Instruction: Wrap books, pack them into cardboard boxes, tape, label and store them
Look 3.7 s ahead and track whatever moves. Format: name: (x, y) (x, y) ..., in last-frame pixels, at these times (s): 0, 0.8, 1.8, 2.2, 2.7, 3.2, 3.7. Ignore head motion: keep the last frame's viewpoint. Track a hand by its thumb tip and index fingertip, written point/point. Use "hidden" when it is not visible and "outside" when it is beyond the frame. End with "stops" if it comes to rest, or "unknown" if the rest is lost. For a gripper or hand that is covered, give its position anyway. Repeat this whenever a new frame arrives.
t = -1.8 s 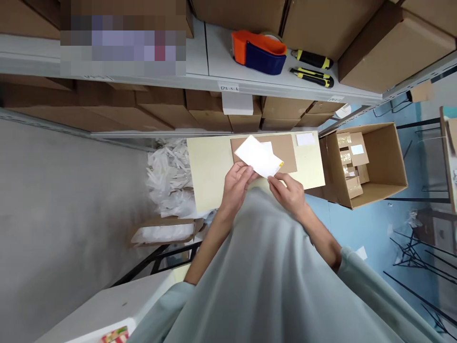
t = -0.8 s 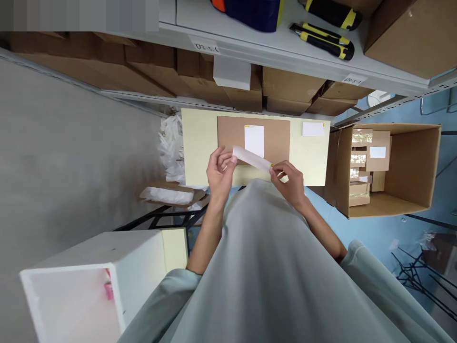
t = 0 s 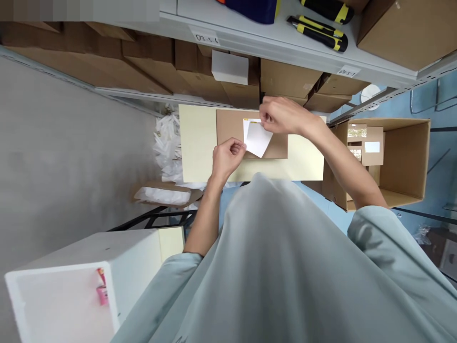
left hand: (245, 146)/(244, 148) (245, 149)/(245, 152) (245, 150)/(244, 153) (249, 148)/(243, 154) (256, 140)/(252, 124) (252, 147)/(249, 131) (253, 147)/(248, 131)
right hand: (264, 121)/(265, 123) (252, 114)/(252, 117) (252, 121)/(253, 122) (251, 130)/(254, 116) (251, 147)/(253, 127) (256, 141)/(255, 124) (256, 139)/(253, 124)

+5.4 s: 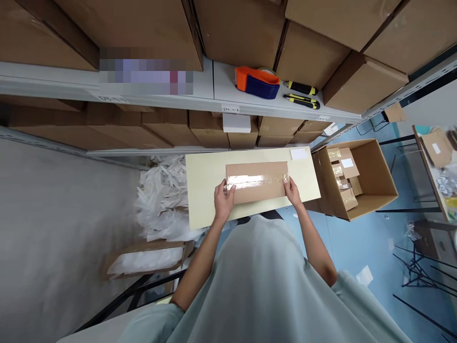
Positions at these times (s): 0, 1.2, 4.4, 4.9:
white shipping label with yellow corner: hidden (283, 176) (374, 155) (369, 159)
small taped cardboard box: (257, 181) (278, 179) (373, 156) (369, 159)
left hand: (233, 185)/(227, 179) (258, 190)/(253, 185) (357, 144)/(355, 143) (359, 148)/(355, 147)

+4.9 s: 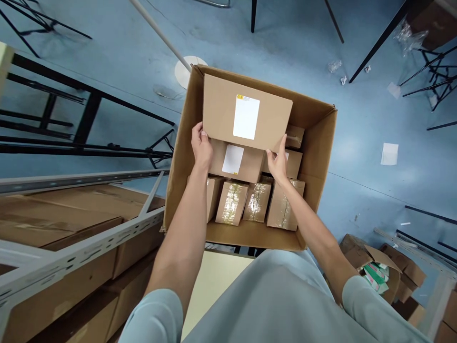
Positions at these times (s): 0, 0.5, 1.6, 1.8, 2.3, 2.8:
small taped cardboard box: (246, 115) (238, 111) (252, 121) stops
right hand: (259, 151)/(277, 130) (261, 142)/(273, 129) (268, 160)/(269, 145) (272, 193)/(269, 181) outside outside

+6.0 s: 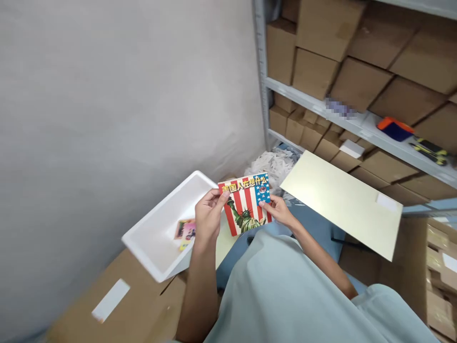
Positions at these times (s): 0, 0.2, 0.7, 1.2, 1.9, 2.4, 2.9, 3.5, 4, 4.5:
book with American flag cover: (246, 204) (314, 194) (380, 193) (375, 157) (370, 149) (371, 140) (365, 145) (376, 143) (378, 153) (376, 144)
left hand: (228, 190)/(226, 192) (301, 181)/(295, 180) (375, 196)/(358, 193) (369, 168)/(361, 169) (356, 146)/(349, 154) (359, 154)/(358, 153) (349, 149)/(344, 154) (363, 163)/(363, 161) (361, 151)/(352, 158) (363, 155)/(357, 156)
right hand: (258, 205)/(254, 200) (324, 195)/(314, 197) (390, 199)/(373, 200) (367, 169)/(365, 165) (380, 151)/(368, 157) (356, 147)/(359, 144) (381, 148)/(367, 150) (361, 152)/(357, 154) (391, 156)/(372, 161) (370, 157)/(366, 154)

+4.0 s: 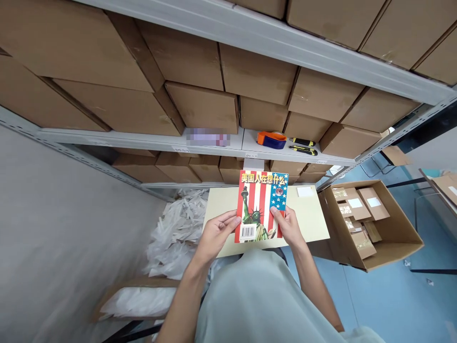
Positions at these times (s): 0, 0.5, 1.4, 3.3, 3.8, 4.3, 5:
book with American flag cover: (261, 206) (256, 192) (268, 209) (253, 212) (228, 203) stops
left hand: (242, 217)/(247, 211) (250, 215)/(250, 207) (253, 208)/(251, 206) (264, 226)/(268, 216) (213, 209)/(216, 205) (191, 239)/(194, 234) (191, 269)/(185, 270)
right hand: (273, 208)/(265, 208) (258, 214)/(258, 199) (281, 214)/(275, 208) (247, 218)/(243, 216) (231, 208)/(236, 208) (212, 219)/(215, 217) (170, 283)/(164, 285)

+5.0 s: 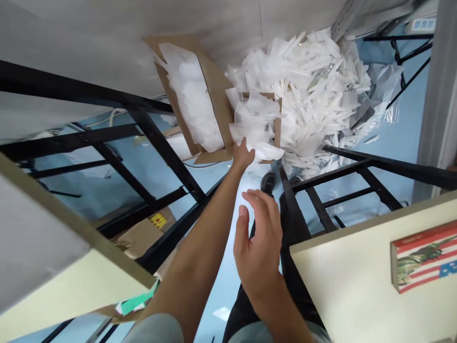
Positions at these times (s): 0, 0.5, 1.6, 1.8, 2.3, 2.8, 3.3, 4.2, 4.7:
white translucent wrapping paper: (256, 145) (239, 155) (272, 175) (368, 202) (438, 331) (417, 308) (409, 298) (410, 330) (407, 323)
left hand: (252, 151)/(248, 141) (222, 155)/(215, 156) unknown
right hand: (244, 210)/(237, 192) (248, 199)/(247, 189) (355, 267)/(316, 213) outside/(383, 263) outside/(433, 337) (423, 327)/(423, 319) (403, 316)/(401, 320) outside outside

